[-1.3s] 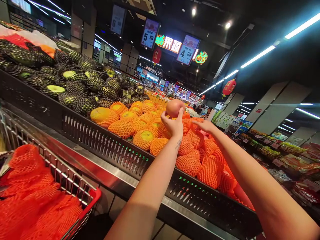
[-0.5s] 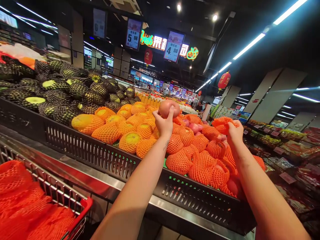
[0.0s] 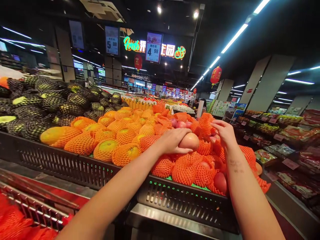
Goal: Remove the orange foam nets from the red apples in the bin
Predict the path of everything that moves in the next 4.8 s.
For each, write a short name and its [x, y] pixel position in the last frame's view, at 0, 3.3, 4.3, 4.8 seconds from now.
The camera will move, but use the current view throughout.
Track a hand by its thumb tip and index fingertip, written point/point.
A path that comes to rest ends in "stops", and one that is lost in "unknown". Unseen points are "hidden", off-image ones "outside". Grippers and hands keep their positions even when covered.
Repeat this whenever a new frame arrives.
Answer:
orange foam net: [206, 125] [189, 147] [186, 131] [194, 136]
left hand: [191, 150]/[191, 133] [190, 145]/[183, 150] [178, 124]/[176, 130] unknown

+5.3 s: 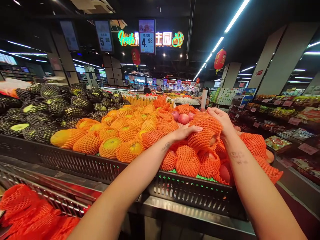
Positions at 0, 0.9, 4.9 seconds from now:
orange foam net: [204, 131] [200, 118] [198, 120]
left hand: [202, 128]/[202, 131] [189, 111]/[186, 114] [198, 131]/[200, 107]

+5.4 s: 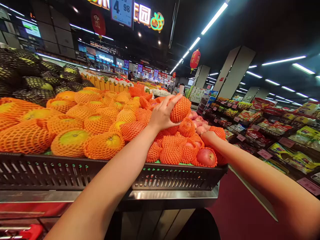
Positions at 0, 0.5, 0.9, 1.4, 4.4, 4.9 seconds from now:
orange foam net: [180, 109] [180, 108] [185, 129] hidden hidden hidden
deep red apple: [208, 132] [210, 122] [212, 112] [183, 111] [173, 134] [173, 134]
left hand: [180, 120]/[181, 96] [179, 120]/[181, 95] [185, 141]/[187, 123] [186, 120]/[182, 101] [163, 102]/[164, 103] unknown

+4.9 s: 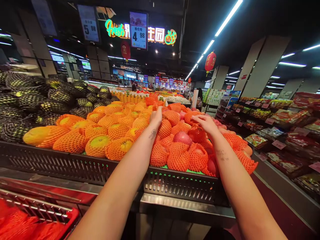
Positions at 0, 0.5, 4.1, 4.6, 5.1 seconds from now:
orange foam net: [194, 118] [191, 123] [196, 140] [197, 130] [188, 120]
right hand: [190, 117]/[191, 119] [198, 109]/[191, 111] [186, 133]/[190, 133] [196, 109]/[189, 119] [192, 125]/[190, 107]

